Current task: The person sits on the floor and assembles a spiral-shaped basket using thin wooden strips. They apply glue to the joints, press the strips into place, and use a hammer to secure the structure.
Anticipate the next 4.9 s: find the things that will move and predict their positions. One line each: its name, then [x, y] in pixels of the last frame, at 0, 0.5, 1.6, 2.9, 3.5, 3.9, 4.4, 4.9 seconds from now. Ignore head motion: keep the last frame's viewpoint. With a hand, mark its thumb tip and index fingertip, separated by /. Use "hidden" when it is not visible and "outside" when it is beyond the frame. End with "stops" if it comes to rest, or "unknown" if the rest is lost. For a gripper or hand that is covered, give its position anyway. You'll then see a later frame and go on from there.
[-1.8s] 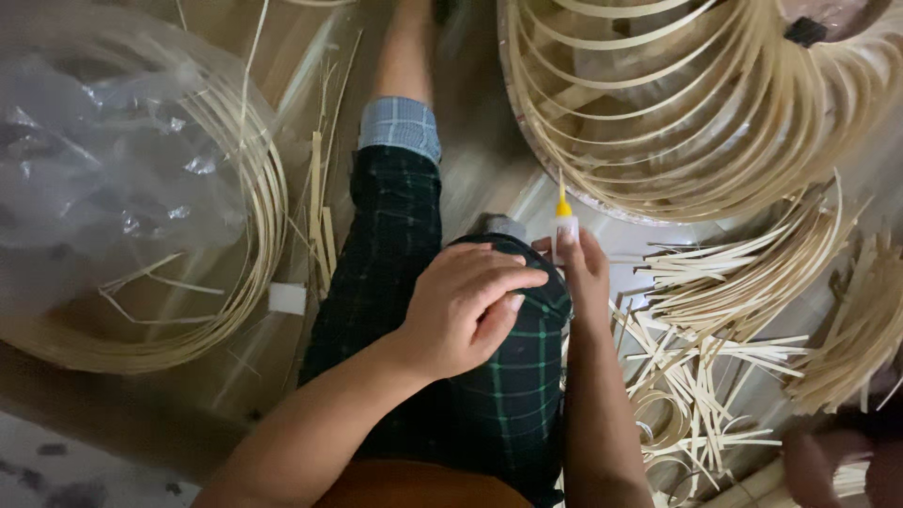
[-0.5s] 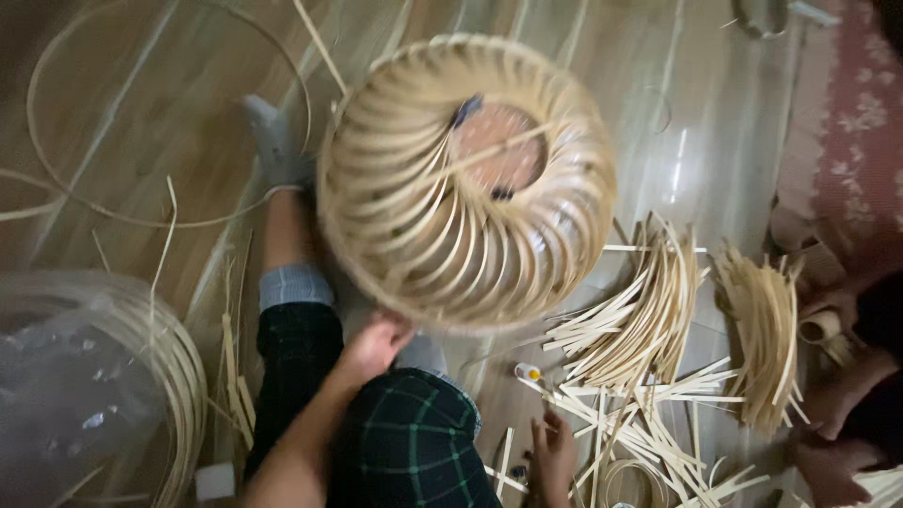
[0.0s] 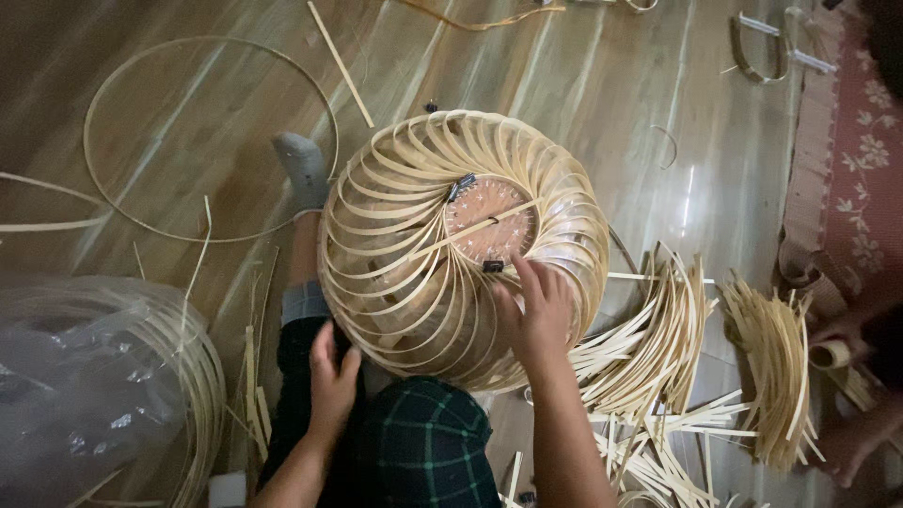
spiral bamboo basket on round mold: [464, 250] [456, 248] [469, 243] [460, 243] [476, 243] [471, 250] [455, 273] [464, 260]
black binder clip: [453, 193] [453, 193] hidden [528, 180] hidden hidden hidden hidden
black binder clip: [466, 181] [466, 181] [466, 181] [466, 181] [489, 185] [616, 217] hidden hidden
short flat bamboo strip: [473, 229] [473, 229] [473, 229] [473, 229] [473, 229] [473, 229] [473, 240] [330, 296]
left hand: [355, 349]/[330, 323] [400, 317]/[379, 275] [412, 320]/[398, 280] [416, 315]/[398, 279] [419, 314]/[404, 275] [416, 315]/[397, 276] [419, 279]/[406, 264] [271, 344]/[270, 345]
right hand: [502, 287]/[518, 257] [485, 269]/[491, 258] [481, 199]/[478, 199] [541, 176]/[523, 191] [488, 165]/[500, 198] [623, 217]/[591, 216] [490, 304]/[489, 275] [480, 306]/[484, 261]

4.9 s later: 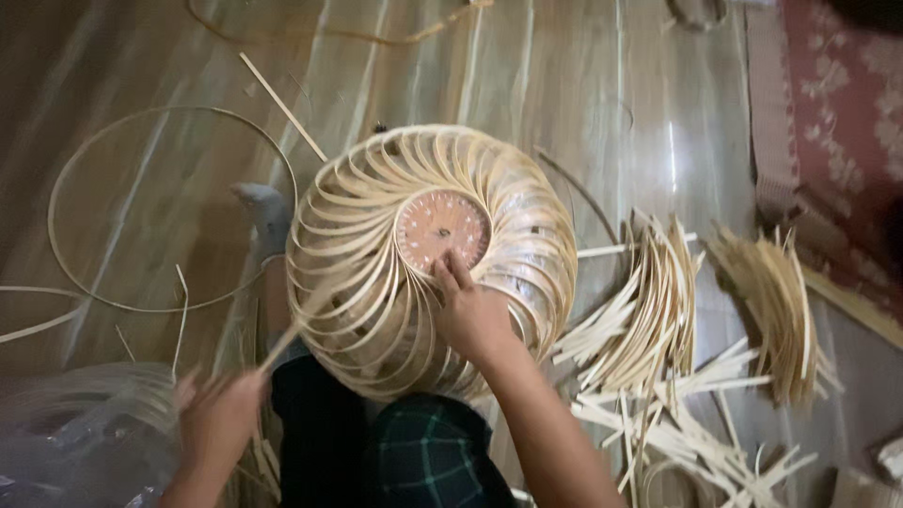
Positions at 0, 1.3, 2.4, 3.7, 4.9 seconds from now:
spiral bamboo basket on round mold: [432, 261] [435, 231] [392, 190] [420, 226] [402, 208]
left hand: [256, 386]/[256, 386] [281, 362]/[276, 349] [389, 384]/[375, 370] [379, 406]/[371, 398] [406, 355]/[411, 338]
right hand: [446, 309]/[442, 263] [529, 399]/[538, 401] [479, 316]/[466, 309] [447, 378]/[436, 373] [566, 396]/[562, 389]

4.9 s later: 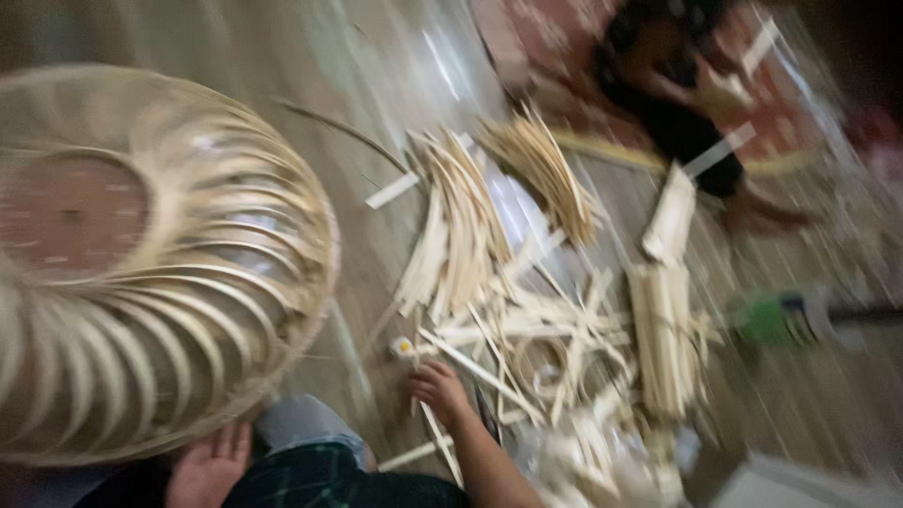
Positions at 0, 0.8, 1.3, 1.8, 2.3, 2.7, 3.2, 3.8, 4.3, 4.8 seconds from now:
spiral bamboo basket on round mold: [127, 261] [128, 250] [90, 316] [91, 362] [108, 365] [70, 370] [78, 369] [77, 376] [57, 355] [78, 344]
knife with dark wooden handle: [484, 409] [484, 409] [435, 439] [440, 483] outside outside outside outside outside outside
left hand: [224, 427]/[227, 402] [243, 390]/[240, 373] [225, 461]/[217, 448] [83, 505]/outside [142, 438]/[46, 418] [140, 435]/[40, 420] [139, 437]/[40, 425] [127, 459]/[26, 447] [106, 472]/[15, 452] [114, 461]/[16, 446]
right hand: [423, 367]/[419, 360] [406, 393]/[416, 381] [449, 440]/[464, 425] [487, 387]/[487, 367] [113, 391]/[70, 366] [5, 394]/outside [38, 368]/[2, 349] [80, 422]/[52, 410] outside outside

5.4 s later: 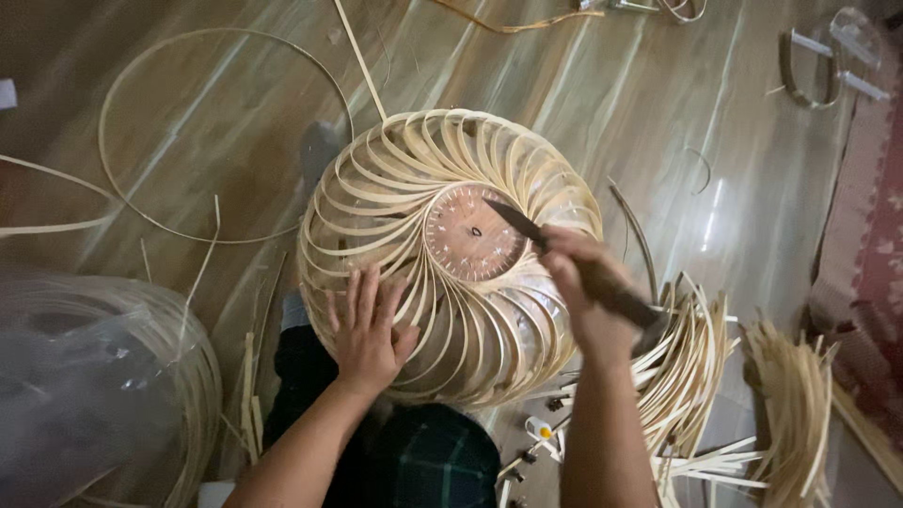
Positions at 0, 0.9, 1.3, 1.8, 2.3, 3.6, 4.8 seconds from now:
spiral bamboo basket on round mold: [450, 257] [434, 246] [437, 261] [443, 262] [443, 261] [439, 256] [434, 255]
knife with dark wooden handle: [562, 255] [557, 199] [500, 286] [549, 290] [536, 285] [512, 271] [523, 185]
left hand: [413, 323]/[399, 278] [428, 327]/[408, 280] [434, 338]/[411, 289] [429, 337]/[409, 290] [428, 335]/[408, 287] [438, 330]/[414, 283] [446, 330]/[420, 283]
right hand: [547, 260]/[552, 247] [552, 164]/[557, 172] [481, 282]/[487, 276] [553, 297]/[552, 286] [522, 295]/[527, 285] [501, 276]/[504, 271] [500, 194]/[500, 182]

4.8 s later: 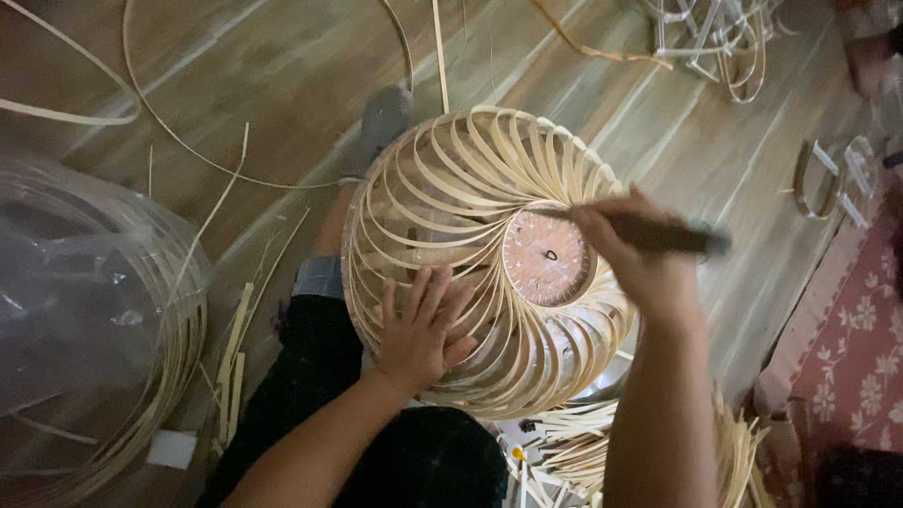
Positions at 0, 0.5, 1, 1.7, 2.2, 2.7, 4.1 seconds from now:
spiral bamboo basket on round mold: [488, 260] [497, 266] [498, 260] [497, 263] [507, 258] [524, 244] [510, 253]
knife with dark wooden handle: [614, 226] [579, 304] [588, 210] [574, 297] [596, 317] [601, 294] [533, 315]
left hand: [475, 335]/[468, 283] [471, 335]/[466, 283] [471, 337]/[463, 283] [459, 322]/[455, 273] [458, 324]/[452, 272] [458, 325]/[445, 274] [447, 321]/[438, 270]
right hand: [589, 227]/[589, 214] [565, 300]/[569, 292] [560, 226]/[556, 214] [578, 288]/[579, 281] [574, 326]/[574, 307] [571, 287]/[567, 281] [503, 305]/[503, 291]

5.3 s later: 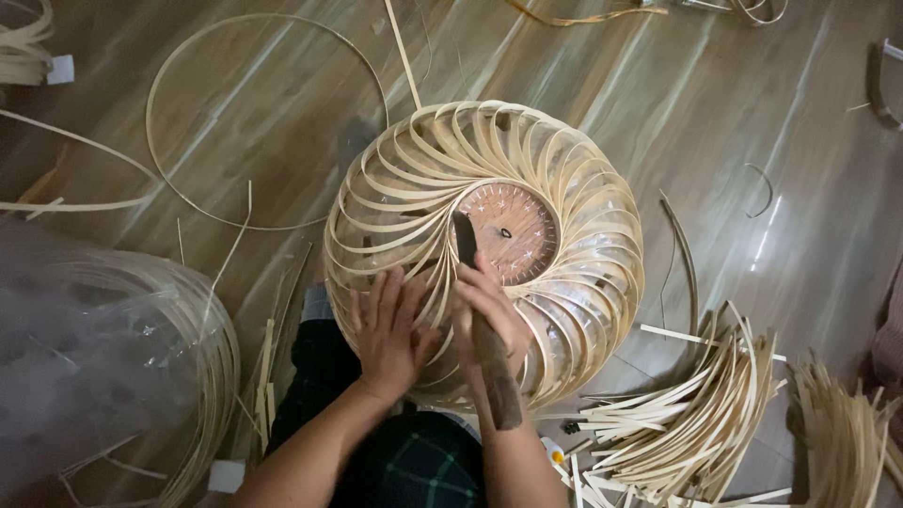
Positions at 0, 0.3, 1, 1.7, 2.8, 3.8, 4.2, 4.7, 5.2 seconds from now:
spiral bamboo basket on round mold: [483, 254] [479, 258] [501, 241] [493, 228] [469, 196] [488, 201] [492, 212] [519, 227] [517, 222]
knife with dark wooden handle: [480, 308] [535, 288] [522, 401] [563, 441] [540, 377] [504, 368] [487, 364] [473, 377] [472, 411]
left hand: [435, 328]/[416, 281] [435, 330]/[415, 283] [496, 380]/[510, 359] [394, 334]/[399, 321] [389, 332]/[398, 322] [397, 323]/[415, 314] [389, 326]/[406, 316] [396, 341]/[408, 325] [399, 338]/[406, 327]
right hand: [475, 292]/[474, 281] [544, 279]/[549, 262] [495, 442]/[503, 418] [573, 403]/[556, 409] [563, 351]/[541, 363] [506, 366]/[496, 385] [491, 361]/[479, 381] [477, 371]/[468, 392] [474, 408]/[464, 427]

